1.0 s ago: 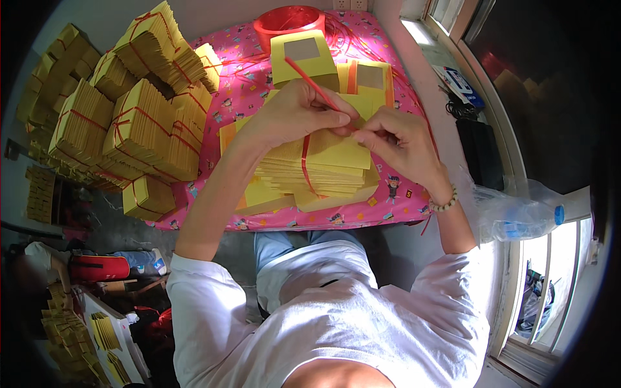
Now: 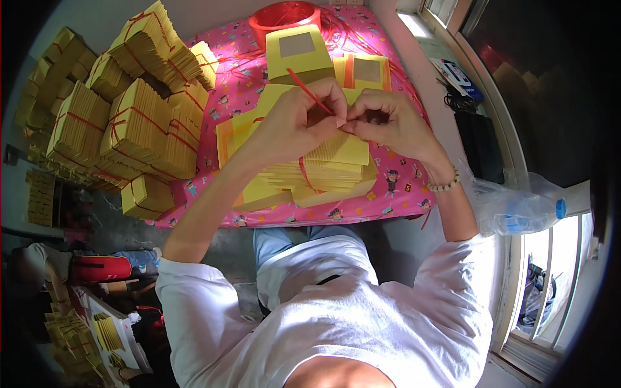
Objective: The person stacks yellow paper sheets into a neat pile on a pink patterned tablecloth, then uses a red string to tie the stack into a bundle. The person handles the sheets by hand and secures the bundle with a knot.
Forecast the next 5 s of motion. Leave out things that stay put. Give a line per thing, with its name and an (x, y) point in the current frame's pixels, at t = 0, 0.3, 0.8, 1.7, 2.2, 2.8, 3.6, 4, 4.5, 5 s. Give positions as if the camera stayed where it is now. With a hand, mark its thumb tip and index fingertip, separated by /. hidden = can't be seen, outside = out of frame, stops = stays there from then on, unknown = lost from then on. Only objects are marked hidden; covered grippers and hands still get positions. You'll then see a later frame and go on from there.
stack of yellow paper sheets: (314, 150) (314, 150) (314, 150) (314, 150) (314, 150) (306, 121) (314, 123) stops
red string: (343, 122) (345, 122) (341, 117) (336, 116) (332, 120) (344, 90) (332, 85) stops
left hand: (333, 122)/(336, 118) (333, 120)/(338, 116) (338, 108)/(342, 105) (318, 119)/(309, 117) (272, 117)/(267, 88) (231, 138)/(249, 107) (278, 152)/(250, 122) (281, 136)/(279, 120) (280, 132)/(282, 118) (283, 136)/(282, 130)
right hand: (352, 127)/(350, 123) (350, 126)/(353, 122) (351, 120)/(350, 119) (369, 117)/(372, 110) (377, 125)/(378, 107) (359, 144)/(369, 95) (386, 100)/(363, 62) (342, 158)/(342, 128) (346, 151)/(344, 127) (343, 153)/(338, 142)

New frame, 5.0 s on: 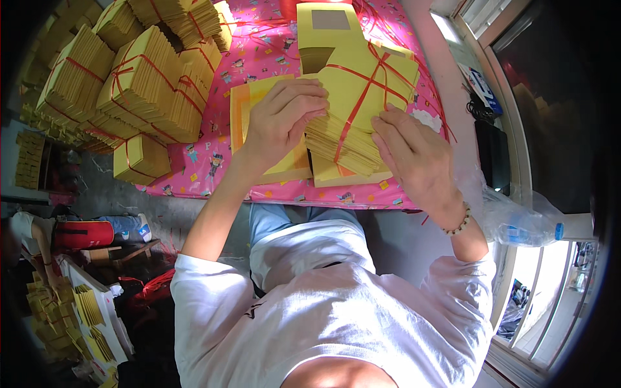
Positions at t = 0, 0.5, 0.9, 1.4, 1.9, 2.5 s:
left hand: (320, 108)/(322, 102) (318, 114)/(320, 108) (317, 104)/(320, 100) (329, 118)/(333, 93) (324, 128)/(331, 106) (346, 137)/(328, 102)

